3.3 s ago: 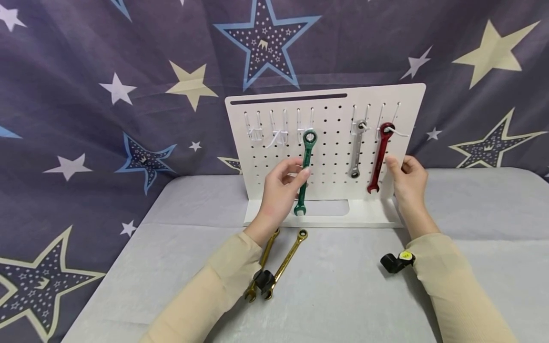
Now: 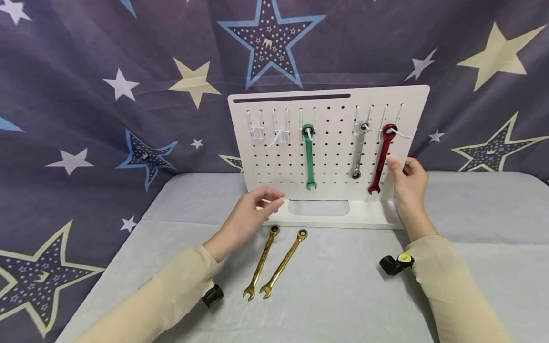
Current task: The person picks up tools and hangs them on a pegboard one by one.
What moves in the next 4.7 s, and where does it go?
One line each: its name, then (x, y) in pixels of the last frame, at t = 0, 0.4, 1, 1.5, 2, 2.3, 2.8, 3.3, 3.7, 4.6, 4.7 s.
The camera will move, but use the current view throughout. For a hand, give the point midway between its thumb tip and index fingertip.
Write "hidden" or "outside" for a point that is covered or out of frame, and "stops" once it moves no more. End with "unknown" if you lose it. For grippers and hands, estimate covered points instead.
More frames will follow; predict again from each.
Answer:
gold wrench: (262, 263) (262, 263) (262, 263) (262, 262) (255, 260) (254, 258) (249, 249) (251, 228) (257, 204) (263, 177) (263, 176)
left hand: (277, 199) (270, 219) (262, 238) (265, 243) (261, 245) (259, 247) (257, 239) (255, 215) (258, 193) (261, 165) (262, 163)

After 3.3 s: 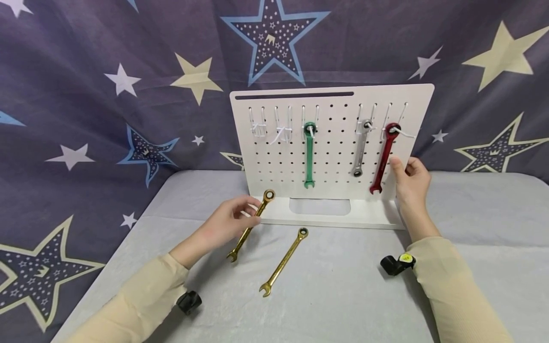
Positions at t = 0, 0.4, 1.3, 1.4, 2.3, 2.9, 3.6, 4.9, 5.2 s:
gold wrench: (251, 226) (258, 202) (264, 175) (265, 174) (275, 162) (280, 159) (282, 157) stops
left hand: (256, 213) (259, 191) (263, 163) (263, 161) (273, 148) (278, 147) (277, 154) (287, 212) (286, 227)

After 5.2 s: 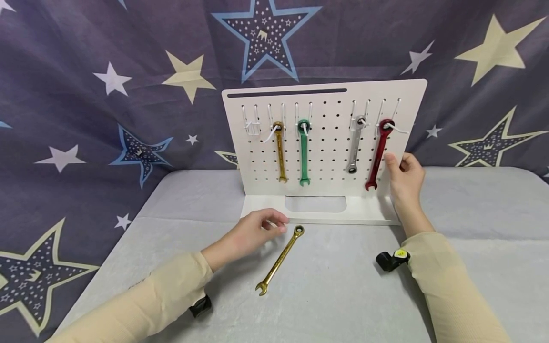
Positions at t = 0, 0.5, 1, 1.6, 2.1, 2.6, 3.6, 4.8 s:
gold wrench: (280, 259) (280, 259) (279, 258) (277, 254) (275, 251) (273, 247) (261, 213) (248, 170)
left hand: (281, 226) (281, 243) (283, 246) (280, 248) (280, 246) (277, 241) (263, 204) (244, 161)

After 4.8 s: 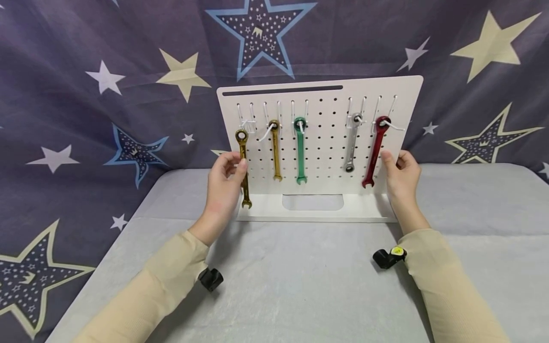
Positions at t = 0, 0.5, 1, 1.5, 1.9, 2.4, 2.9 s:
gold wrench: (244, 169) (243, 159) (246, 156) (248, 153) (250, 152) stops
left hand: (240, 160) (239, 149) (241, 146) (244, 143) (245, 145) (245, 154) (242, 159)

